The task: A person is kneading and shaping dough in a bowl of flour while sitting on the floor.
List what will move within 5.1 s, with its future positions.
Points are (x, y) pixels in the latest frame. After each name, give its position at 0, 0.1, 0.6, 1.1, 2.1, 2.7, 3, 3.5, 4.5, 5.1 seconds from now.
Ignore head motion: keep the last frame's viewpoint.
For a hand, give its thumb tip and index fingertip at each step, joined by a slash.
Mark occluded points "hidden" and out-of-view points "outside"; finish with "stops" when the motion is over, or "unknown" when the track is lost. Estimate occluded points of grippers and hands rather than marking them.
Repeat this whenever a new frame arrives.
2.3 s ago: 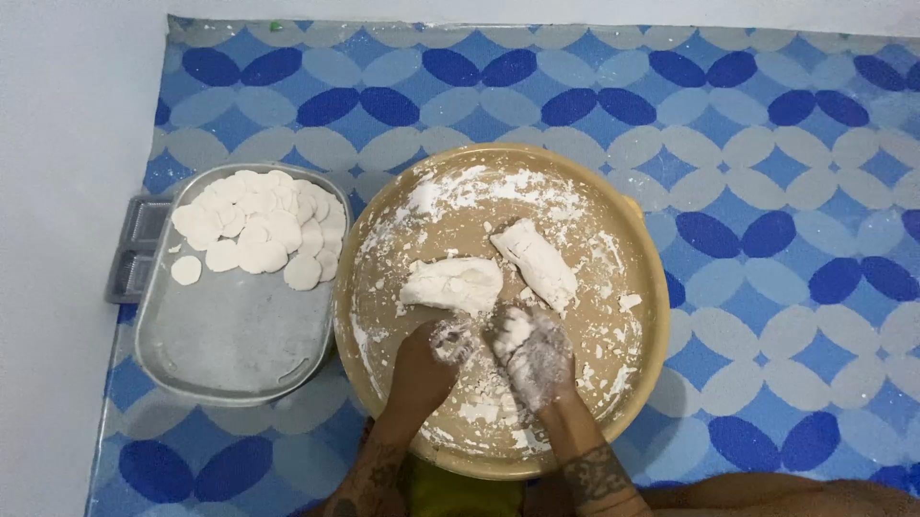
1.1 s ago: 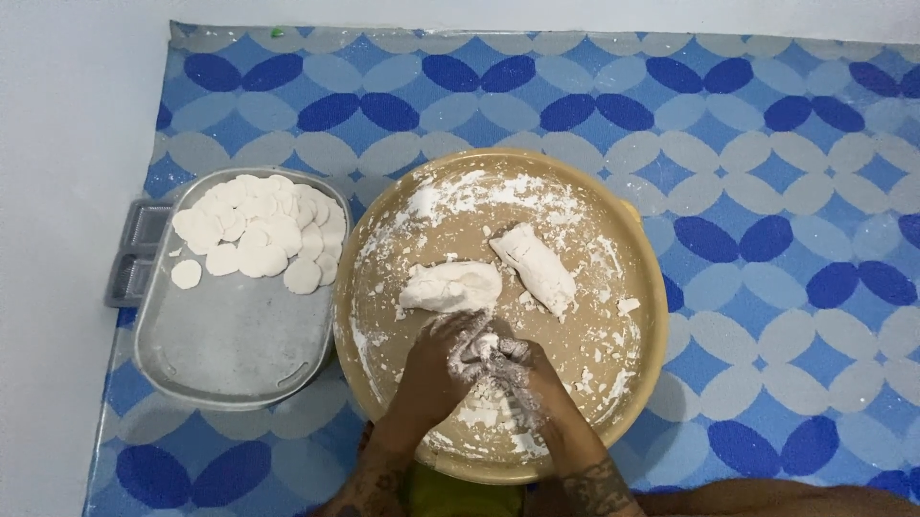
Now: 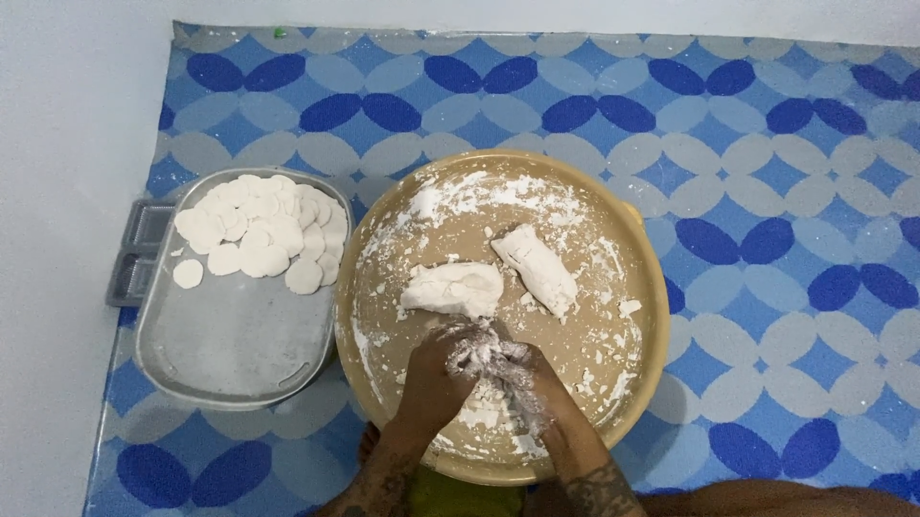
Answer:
small white dough piece: (483, 350) (481, 350) (486, 367) (482, 363) (489, 364) (483, 338) (494, 343) (498, 328) (501, 303) (501, 300)
left hand: (481, 372)/(481, 331) (476, 367)/(476, 328) (486, 385)/(494, 343) (488, 386)/(488, 336) (480, 398)/(490, 338) (487, 362)/(469, 312) (493, 367)/(494, 315) (511, 348)/(506, 305) (489, 324)/(494, 291) (476, 317)/(472, 308)
right hand: (498, 363)/(493, 356) (486, 350)/(477, 354) (505, 383)/(504, 348) (503, 368)/(514, 344) (504, 379)/(495, 349) (494, 344)/(487, 343) (504, 345)/(500, 327) (506, 338)/(497, 331) (513, 292)/(493, 284) (501, 321)/(493, 287)

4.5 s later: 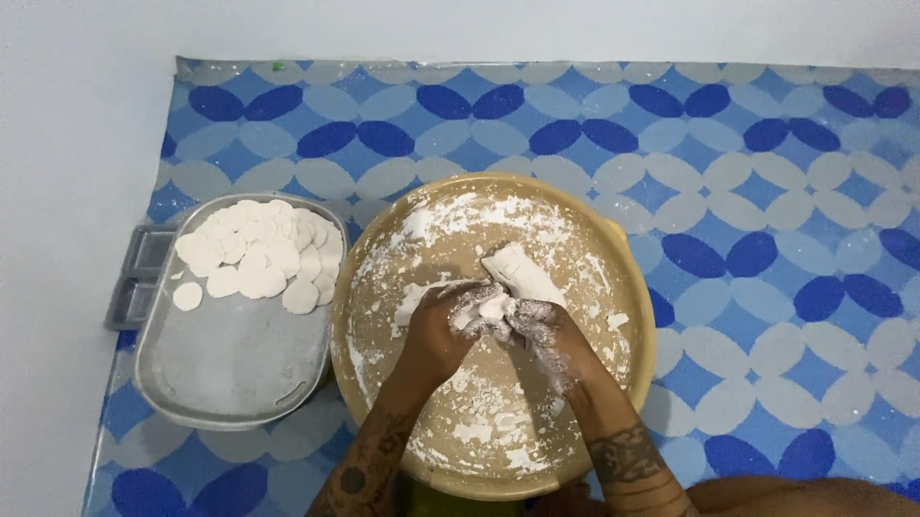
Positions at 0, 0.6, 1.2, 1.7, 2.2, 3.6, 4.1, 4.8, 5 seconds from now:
small white dough piece: (493, 307) (493, 305) (487, 324) (477, 322) (482, 318) (496, 309) (487, 313) (484, 313) (484, 302)
left hand: (482, 327)/(486, 296) (470, 323)/(466, 314) (504, 346)/(487, 305) (492, 334)/(481, 310) (486, 345)/(471, 302) (490, 343)/(482, 308) (477, 330)/(470, 314) (481, 312)/(473, 306) (464, 329)/(460, 317)
right hand: (504, 296)/(485, 290) (493, 323)/(485, 292) (504, 336)/(498, 335) (499, 323)/(493, 331) (504, 330)/(499, 338) (510, 328)/(500, 312) (497, 329)/(496, 313) (489, 332)/(487, 312) (502, 325)/(504, 294)

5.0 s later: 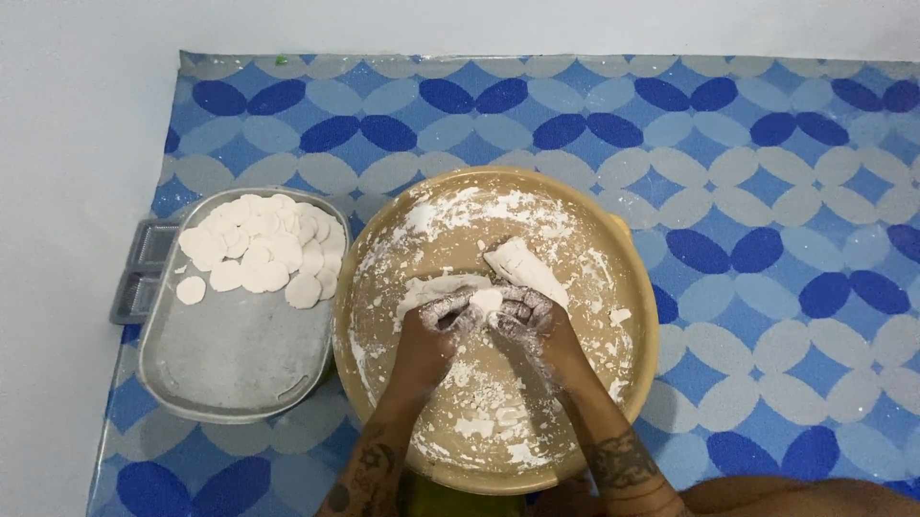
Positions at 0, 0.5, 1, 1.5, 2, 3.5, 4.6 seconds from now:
small white dough piece: (486, 302) (487, 314) stops
left hand: (466, 329)/(461, 317) (479, 328)/(468, 299) (485, 320)/(477, 295) (478, 328)/(467, 302) (483, 331)/(478, 304) (480, 330)/(468, 304) (467, 328)/(453, 295)
right hand: (503, 325)/(505, 294) (498, 309)/(493, 293) (504, 325)/(498, 312) (497, 319)/(494, 312) (487, 335)/(487, 315) (498, 306)/(489, 307) (500, 337)/(503, 302)

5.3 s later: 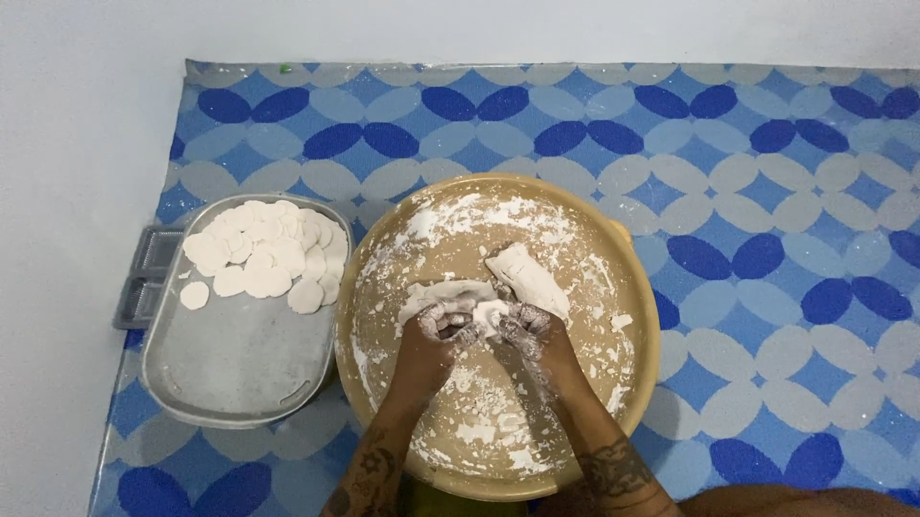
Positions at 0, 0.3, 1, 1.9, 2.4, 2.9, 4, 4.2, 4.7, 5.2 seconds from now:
right hand: (501, 320)/(497, 315) (491, 338)/(490, 328) (492, 340)/(489, 334) (495, 334)/(494, 316) (499, 328)/(491, 319) (500, 317)/(493, 311) (493, 330)/(485, 329) (499, 324)/(493, 320) (491, 323)/(488, 318) (484, 333)/(484, 325)

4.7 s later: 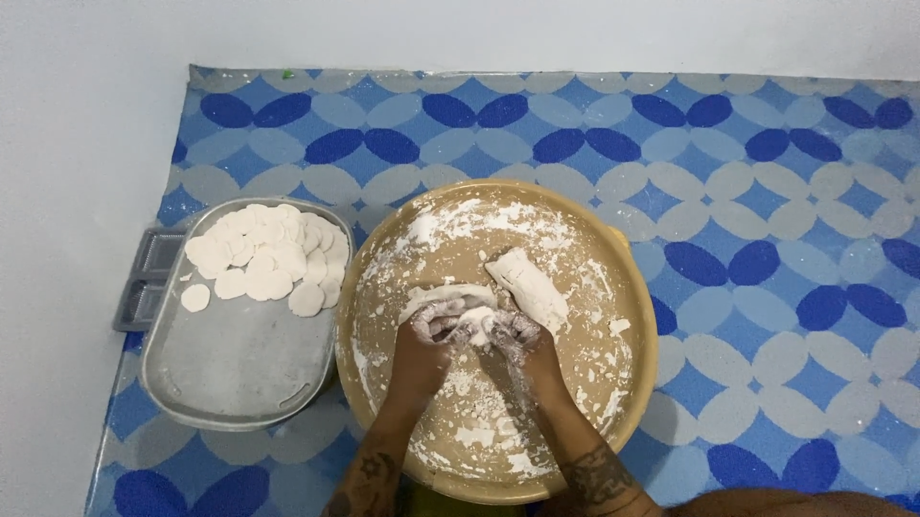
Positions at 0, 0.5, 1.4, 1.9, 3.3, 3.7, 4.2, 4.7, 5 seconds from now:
small white dough piece: (477, 323) (480, 332) (381, 319) (294, 270) hidden hidden hidden hidden hidden
lumpy white dough chunk: (447, 296) (447, 296) (447, 296) (447, 296) (470, 317) (470, 329) (480, 338) (493, 337) (497, 335)
white dough log: (528, 289) (528, 289) (528, 289) (528, 289) (528, 289) (522, 293) (468, 279) (480, 292) (485, 294)
left hand: (473, 334)/(458, 306) (469, 330)/(451, 306) (370, 330)/(366, 314) (320, 338)/(318, 325) (455, 351)/(453, 299) (475, 358)/(483, 324) (489, 370)/(468, 316) (466, 336)/(490, 284) (481, 355)/(494, 289)
right hand: (492, 327)/(489, 322) (485, 338)/(485, 329) (442, 344)/(447, 328) (454, 344)/(450, 335) (480, 336)/(491, 299) (517, 329)/(551, 296) (489, 311)/(483, 264) (508, 320)/(515, 286) (518, 319)/(519, 291)

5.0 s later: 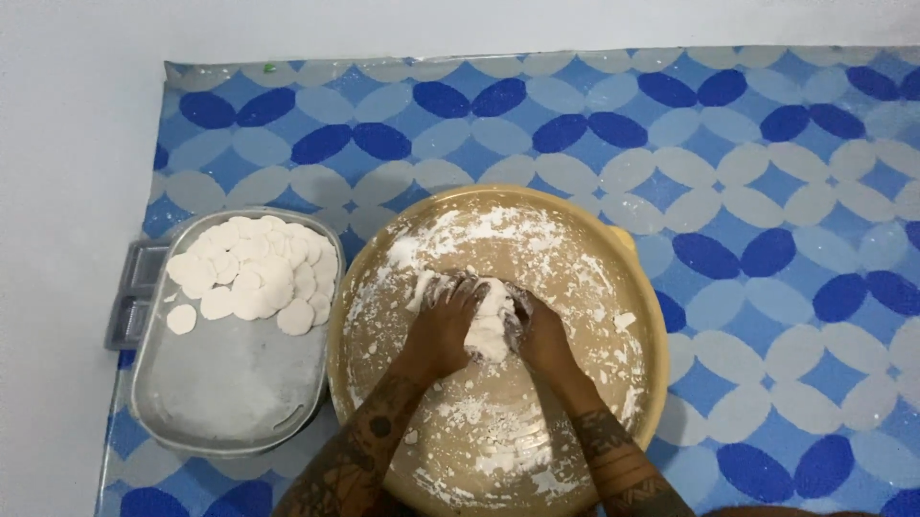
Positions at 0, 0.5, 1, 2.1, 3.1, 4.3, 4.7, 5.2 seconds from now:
lumpy white dough chunk: (484, 337) (461, 326) (457, 320) (455, 339) (472, 339) hidden hidden hidden
white dough log: (471, 294) (455, 282) (455, 282) (459, 290) (479, 318) (480, 329) stops
left hand: (470, 356)/(481, 288) (437, 350)/(432, 289) (432, 349)/(409, 304) (424, 308)/(405, 277) (453, 336)/(470, 299) (474, 346)/(492, 308) (472, 352)/(490, 312) (468, 358)/(480, 302)
right hand: (505, 320)/(506, 291) (485, 354)/(499, 306) (477, 352)/(500, 302) (488, 312)/(504, 280) (489, 342)/(489, 311) (494, 356)/(505, 335) (500, 342)/(508, 332) (500, 343)/(500, 320)

